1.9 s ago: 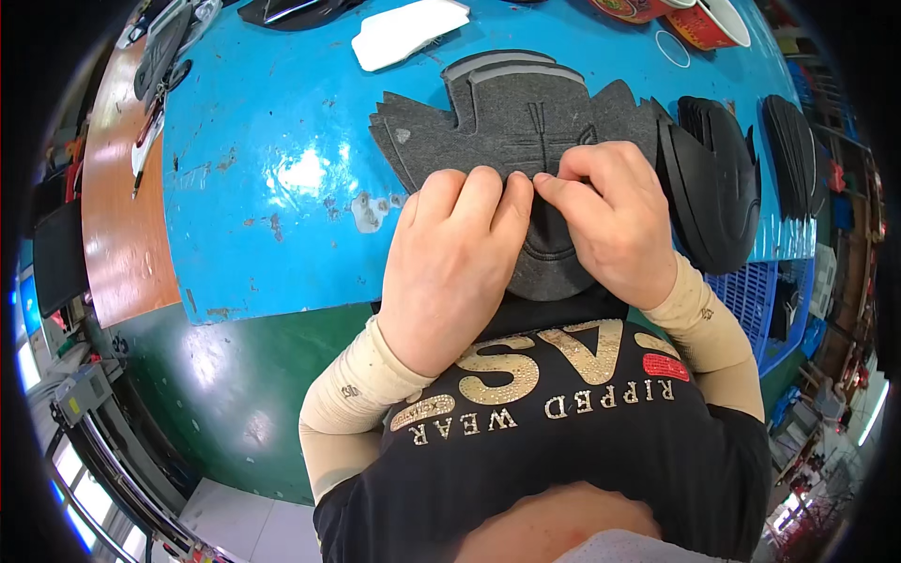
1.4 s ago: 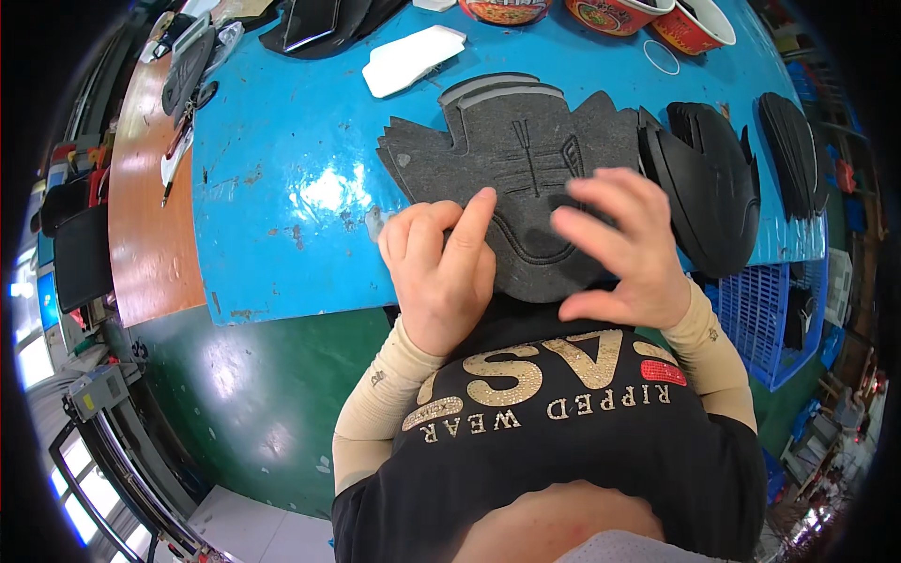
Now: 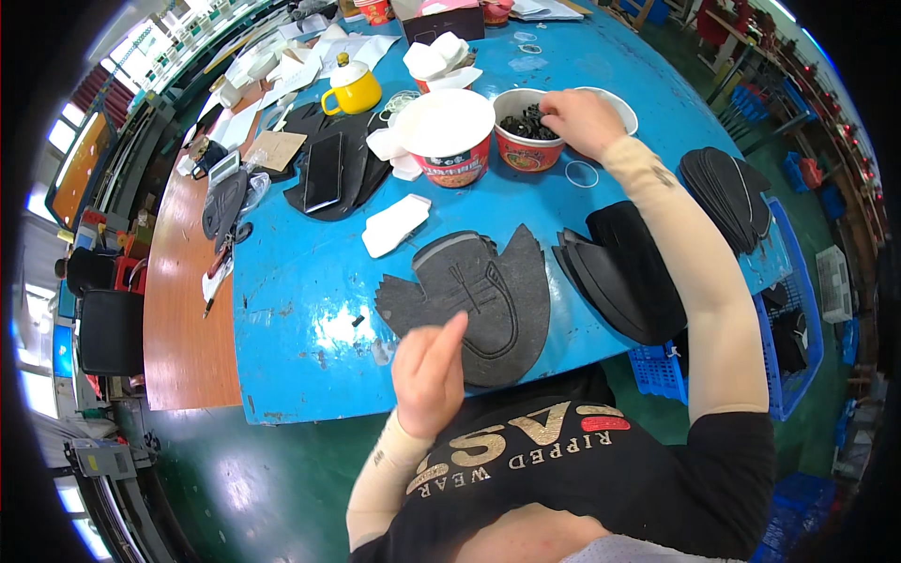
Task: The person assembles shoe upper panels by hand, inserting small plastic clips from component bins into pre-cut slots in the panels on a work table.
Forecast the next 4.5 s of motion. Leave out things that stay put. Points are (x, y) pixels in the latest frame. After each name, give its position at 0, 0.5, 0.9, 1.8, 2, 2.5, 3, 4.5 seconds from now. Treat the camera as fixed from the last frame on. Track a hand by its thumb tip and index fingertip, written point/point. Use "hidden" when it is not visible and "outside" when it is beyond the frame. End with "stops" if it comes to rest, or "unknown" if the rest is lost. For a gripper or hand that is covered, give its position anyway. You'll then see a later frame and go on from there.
bunch of thin black plastic clips: hidden hidden (519, 123) (489, 239) (495, 259) (501, 269) (506, 260) (505, 273)
left hand: (450, 339)/(461, 315) (405, 376)/(406, 359) (405, 376)/(407, 360) (504, 278)/(464, 221) (493, 289)/(466, 238) (459, 286)/(444, 239) (498, 313)/(492, 272) (491, 295)/(468, 265)
right hand: (545, 121)/(548, 110) (545, 113)/(541, 107) (529, 133)/(520, 121) (522, 220)/(472, 189) (523, 237)/(477, 224) (537, 250)/(486, 239) (532, 245)/(503, 240) (532, 257)/(509, 242)

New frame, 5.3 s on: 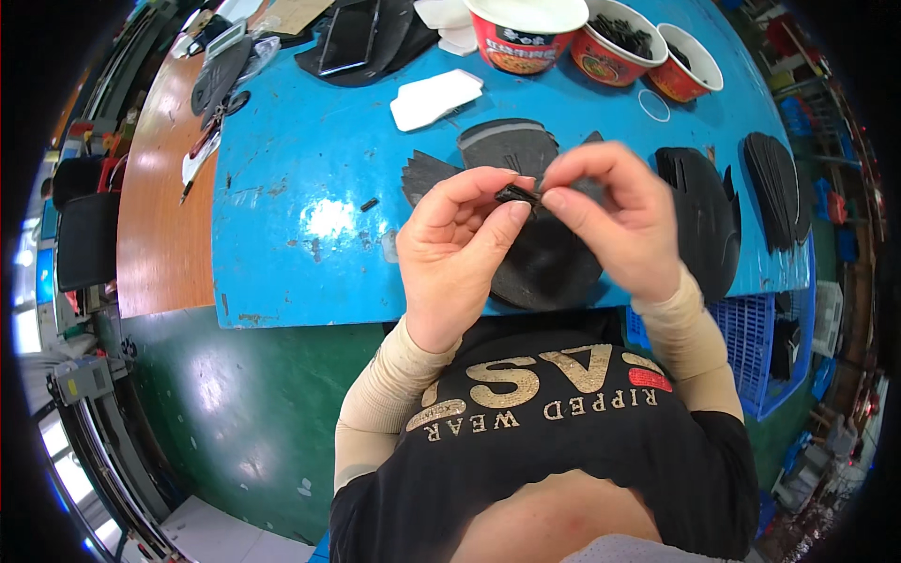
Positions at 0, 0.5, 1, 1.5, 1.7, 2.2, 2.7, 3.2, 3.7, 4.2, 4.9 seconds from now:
bunch of thin black plastic clips: (518, 194) (524, 284) (509, 268) (538, 264) (536, 271) (512, 289) (523, 277) (535, 265) (547, 253) hidden hidden
left hand: (519, 215)/(505, 170) (531, 296)/(522, 266) (517, 282)/(516, 257) (546, 276)/(543, 253) (545, 282)/(540, 259) (528, 284)/(533, 269) (508, 245)/(535, 219) (533, 238)/(531, 230) (541, 271)/(539, 245) (523, 251)/(523, 224) (524, 233)/(536, 197)
right hand: (554, 194)/(555, 172) (541, 291)/(547, 275) (594, 235)/(613, 213) (562, 271)/(584, 251) (563, 274)/(590, 255) (593, 212)/(618, 203) (570, 202)/(579, 195) (590, 206)/(575, 197) (550, 267)/(557, 244) (586, 183)/(595, 166) (564, 184)/(569, 174)

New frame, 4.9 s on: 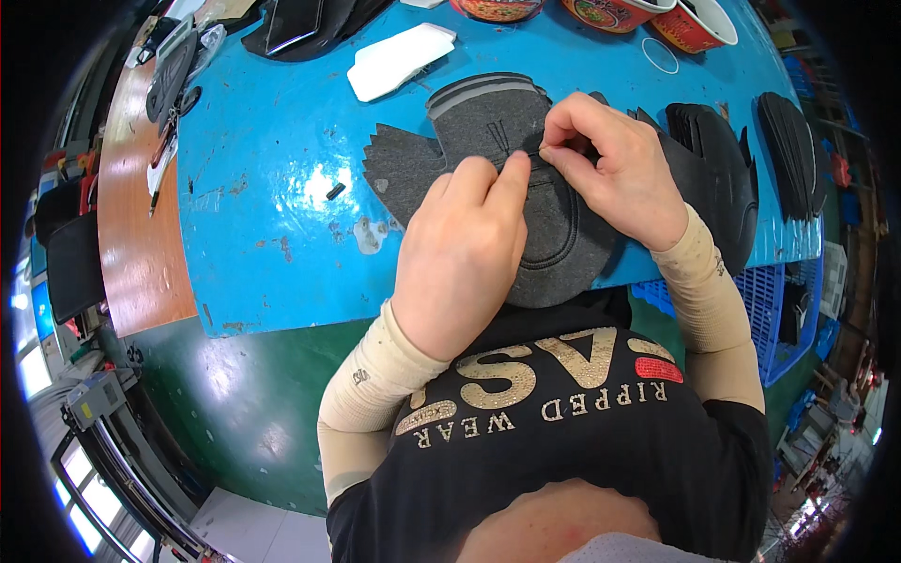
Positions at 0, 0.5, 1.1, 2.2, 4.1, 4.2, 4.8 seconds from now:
left hand: (509, 209)/(520, 166) (503, 195)/(516, 157) (518, 270)/(504, 232) (459, 233)/(469, 198) (472, 245)/(484, 224) (474, 242)/(488, 222) (484, 235)/(495, 188)
right hand: (553, 147)/(557, 135) (575, 156)/(550, 142) (541, 250)/(555, 218) (524, 161)/(523, 153) (561, 210)/(584, 196) (555, 195)/(569, 184) (551, 170)/(538, 157)

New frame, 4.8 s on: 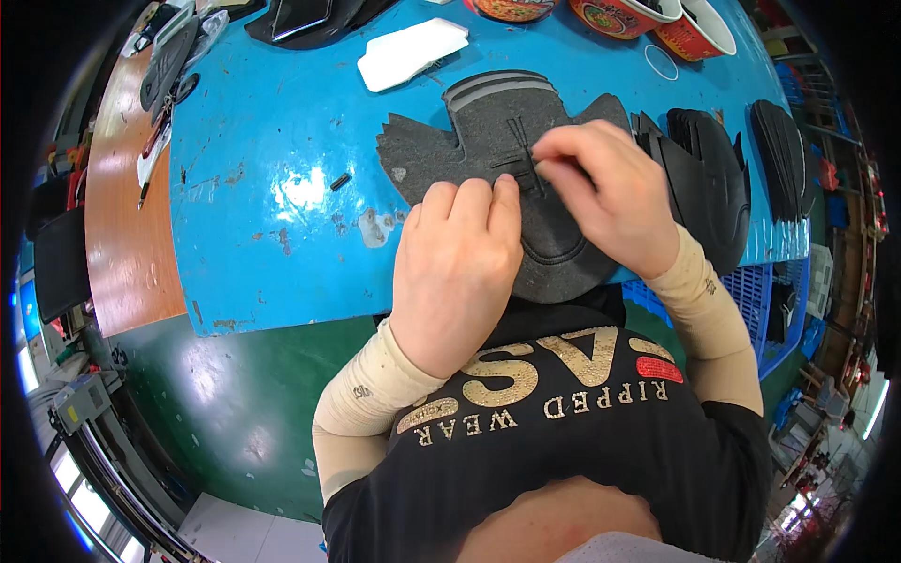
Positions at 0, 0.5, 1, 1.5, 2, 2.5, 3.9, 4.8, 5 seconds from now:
dark gray shoe upper panel: (522, 172) (522, 172) (522, 172) (528, 172) (796, 170) (700, 179) stops
left hand: (495, 229)/(508, 182) (481, 224)/(501, 178) (481, 237)/(503, 197) (479, 241)/(490, 221) (485, 250)/(491, 217) (544, 234)/(558, 209) (500, 229)/(510, 202) (518, 202)/(536, 162) (520, 196)/(535, 155)
right hand: (563, 168)/(554, 154) (567, 181)/(545, 169) (554, 202)/(532, 194) (586, 168)/(624, 140) (795, 210)/(818, 213) (666, 181)/(674, 176) (584, 159)/(603, 145) (570, 156)/(564, 144) (576, 163)/(563, 148)

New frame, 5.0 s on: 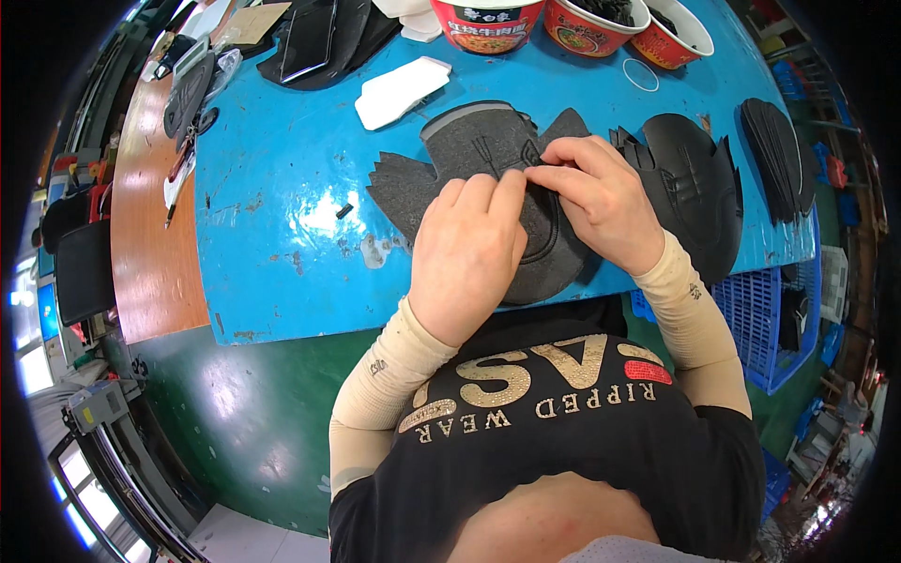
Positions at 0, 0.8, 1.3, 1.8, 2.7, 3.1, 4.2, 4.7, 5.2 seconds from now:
left hand: (504, 220)/(516, 180) (510, 249)/(506, 226) (520, 252)/(523, 232) (488, 238)/(494, 219) (496, 208)/(505, 168) (513, 256)/(506, 233) (468, 230)/(479, 192) (467, 224)/(475, 184) (505, 285)/(506, 268)
right hand: (558, 185)/(542, 172) (533, 243)/(537, 217) (538, 240)/(552, 224) (551, 157)/(557, 145) (555, 170)/(536, 165) (536, 249)/(538, 227) (515, 180)/(505, 174) (532, 186)/(508, 177) (520, 274)/(529, 245)

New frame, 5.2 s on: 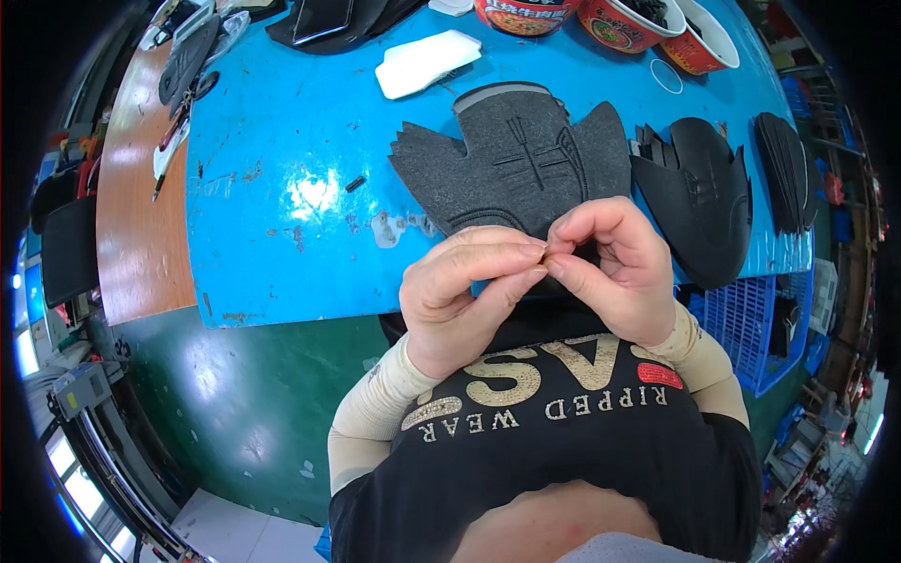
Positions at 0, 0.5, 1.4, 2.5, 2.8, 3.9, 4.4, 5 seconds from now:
left hand: (528, 272)/(535, 254) (540, 269)/(521, 247) (489, 227)/(504, 192) (487, 241)/(492, 216) (377, 226)/(381, 203) (517, 236)/(508, 200) (535, 241)/(533, 219) (555, 266)/(553, 247)
right hand: (546, 261)/(557, 232) (544, 261)/(563, 243) (552, 180)/(541, 171) (583, 218)/(580, 206) (612, 200)/(612, 187) (567, 230)/(571, 200) (562, 238)/(568, 211) (570, 255)/(599, 239)

